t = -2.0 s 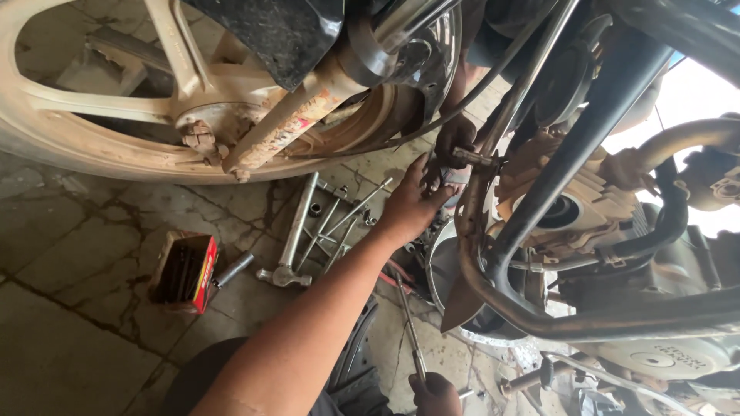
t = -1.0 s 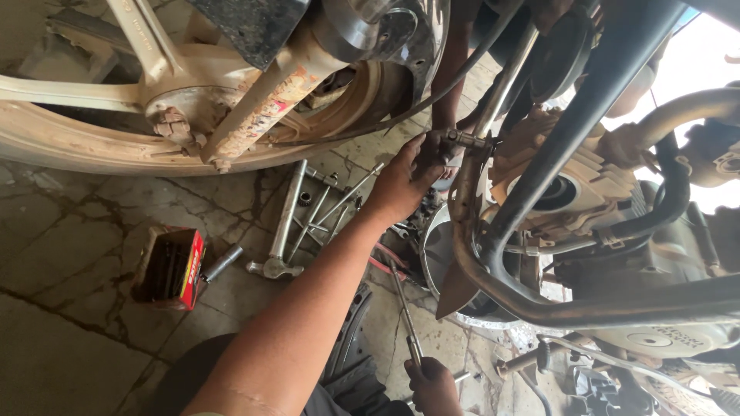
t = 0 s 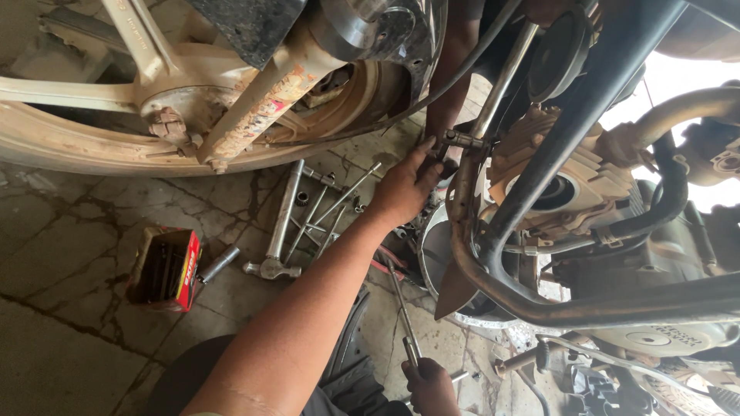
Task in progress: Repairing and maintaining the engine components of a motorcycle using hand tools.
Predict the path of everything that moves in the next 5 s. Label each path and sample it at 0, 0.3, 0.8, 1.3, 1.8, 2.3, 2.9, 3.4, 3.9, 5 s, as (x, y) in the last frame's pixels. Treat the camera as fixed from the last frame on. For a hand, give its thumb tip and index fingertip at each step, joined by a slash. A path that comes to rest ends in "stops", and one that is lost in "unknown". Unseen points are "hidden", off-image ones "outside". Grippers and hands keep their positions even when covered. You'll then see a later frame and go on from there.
short steel socket: hidden hidden hidden hidden hidden (432, 149) (422, 152) (397, 186) (393, 195) hidden
left hand: (439, 168)/(432, 137) (439, 167)/(432, 136) (439, 166)/(430, 135) (440, 166)/(432, 137) (442, 163)/(434, 135) (440, 159)/(432, 126) (434, 158)/(428, 146) (407, 185)/(402, 186) (404, 193)/(397, 193) (431, 186)/(432, 177)
right hand: (405, 363)/(409, 374) (404, 363)/(408, 372) (402, 364)/(407, 374) (402, 365)/(406, 375) (402, 366)/(407, 379) (401, 367)/(408, 380) (407, 365)/(411, 372) (412, 366)/(418, 374) (415, 370)/(424, 372) (391, 365)/(402, 350)

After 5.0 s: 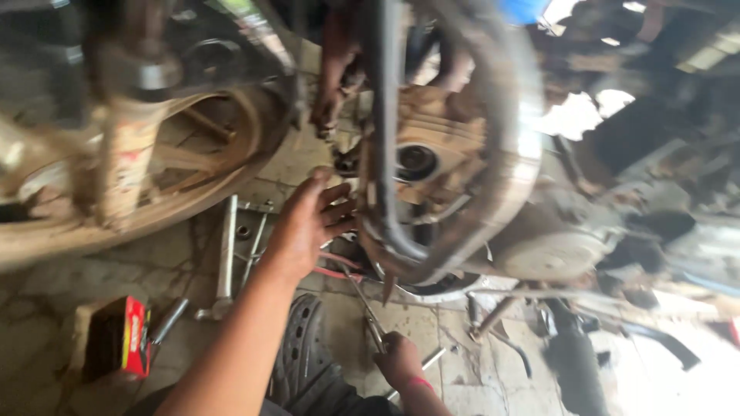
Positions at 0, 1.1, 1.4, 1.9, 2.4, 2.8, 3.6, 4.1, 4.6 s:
red cardboard box of hex keys: (113, 337) (105, 317) (132, 302) (329, 364) (331, 371) (331, 373) (342, 373) (341, 371) (346, 374)
steel socket extension bar: (376, 337) (383, 352) stops
left hand: (316, 178)/(332, 172) (87, 342)/(78, 346) (88, 320)/(86, 330) (304, 345)/(292, 343) (326, 354)/(319, 334) (328, 351)/(321, 338) (332, 343)/(319, 338) stops
right hand: (376, 356)/(384, 339) (378, 323)/(381, 321) (377, 332)/(379, 329) (370, 386)/(368, 358) (368, 398)/(369, 364) (368, 397)/(371, 364) outside/(331, 396) (327, 384)/(328, 358) outside/(325, 385)

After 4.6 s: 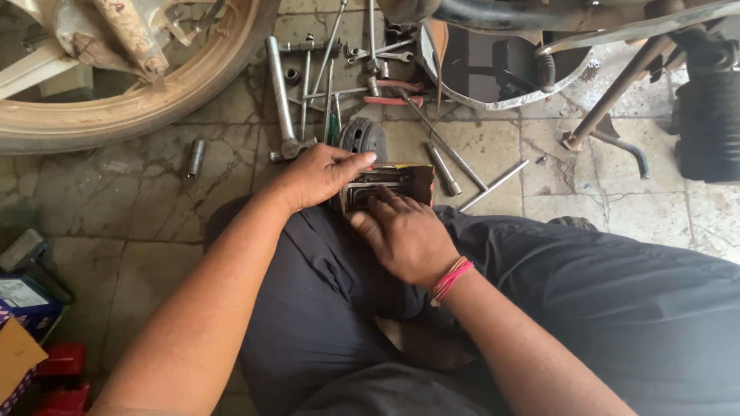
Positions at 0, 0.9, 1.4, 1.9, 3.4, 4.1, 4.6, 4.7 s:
red cardboard box of hex keys: (386, 188) (377, 185) (354, 197) (354, 199) (199, 228) stops
small L-shaped hex key: hidden hidden hidden (372, 189) (584, 88) (590, 101) (548, 30) (538, 12)
left hand: (369, 161)/(366, 168) (372, 172)/(370, 170) (371, 172)/(369, 170) (352, 183)/(358, 181) outside outside outside outside
right hand: (356, 228)/(369, 203) (371, 204)/(387, 183) (391, 188)/(393, 187) (397, 206)/(392, 186) (626, 95)/(603, 80) (607, 118)/(587, 100) (507, 20)/(498, 10) (514, 8)/outside

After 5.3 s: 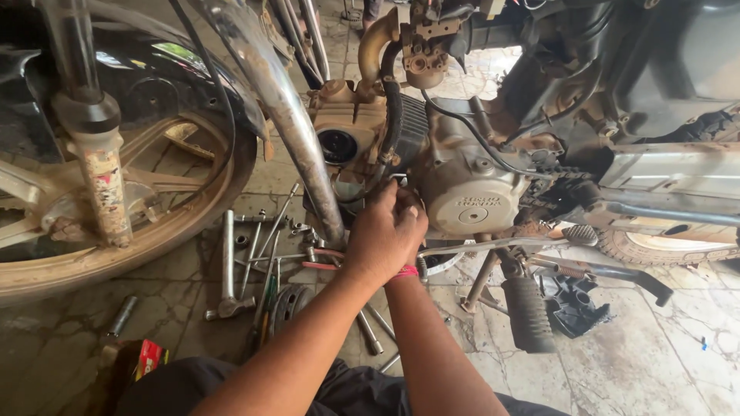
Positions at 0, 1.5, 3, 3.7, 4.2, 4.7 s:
left hand: (412, 209)/(394, 180) (396, 172)/(390, 177) (392, 177)/(391, 177) (395, 176)/(391, 177) (392, 170)/(392, 174) (387, 171)/(387, 173)
right hand: (400, 202)/(389, 192) (380, 207)/(386, 200) (381, 202)/(388, 193) (386, 202)/(387, 193) (396, 174)/(382, 191) (386, 178)/(385, 181)

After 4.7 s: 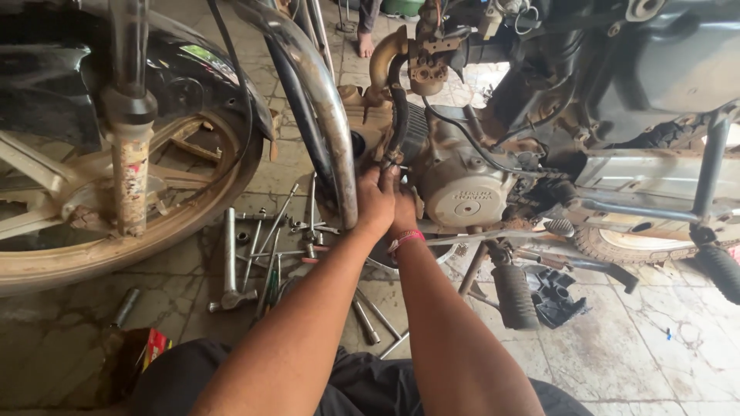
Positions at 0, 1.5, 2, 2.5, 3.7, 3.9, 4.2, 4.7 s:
steel socket extension bar: (365, 322) (365, 322) (365, 322) (373, 314) (327, 272) (316, 267) (306, 264) (274, 263)
steel sliding T-bar handle: (312, 216) (312, 216) (312, 216) (312, 216) (312, 216) (312, 216) (312, 216) (282, 191)
small L-shaped hex key: (405, 174) hidden hidden hidden hidden hidden hidden (346, 309)
short steel socket: hidden hidden hidden hidden (305, 234) (306, 250) hidden hidden
left hand: (394, 166)/(393, 169) (337, 304)/(331, 277) unknown
right hand: (388, 176)/(385, 179) (392, 180)/(393, 176) (407, 192)/(400, 198) (372, 326)/(372, 328) (326, 275)/(319, 277) (311, 271)/(309, 276) (299, 264)/(301, 277) (310, 232)/(313, 235)

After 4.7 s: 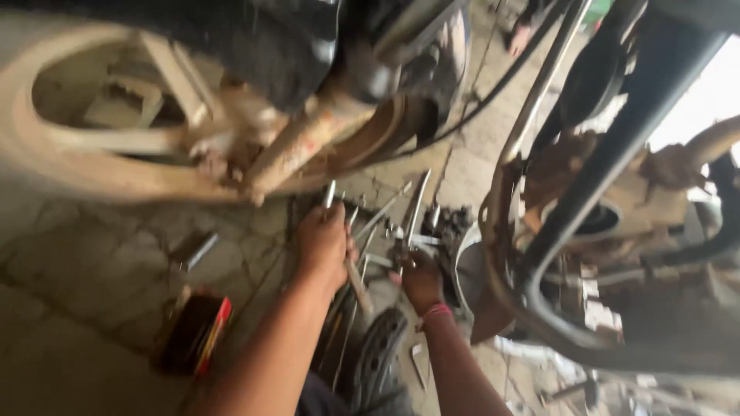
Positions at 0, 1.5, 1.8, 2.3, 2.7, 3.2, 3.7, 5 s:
steel socket extension bar: (358, 289) (371, 393) outside outside outside outside outside outside
steel sliding T-bar handle: (415, 217) (417, 297) (434, 373) outside outside outside outside outside
short steel socket: hidden hidden hidden hidden hidden (467, 367) (491, 369) (427, 375)
left hand: (341, 207)/(344, 211) (439, 305)/(436, 313) (401, 300)/(411, 313) (421, 285)/(444, 306) (414, 301)/(436, 316) (482, 386)/(477, 352) outside outside
right hand: (401, 256)/(401, 260) (402, 393)/(403, 376) outside outside outside outside outside outside

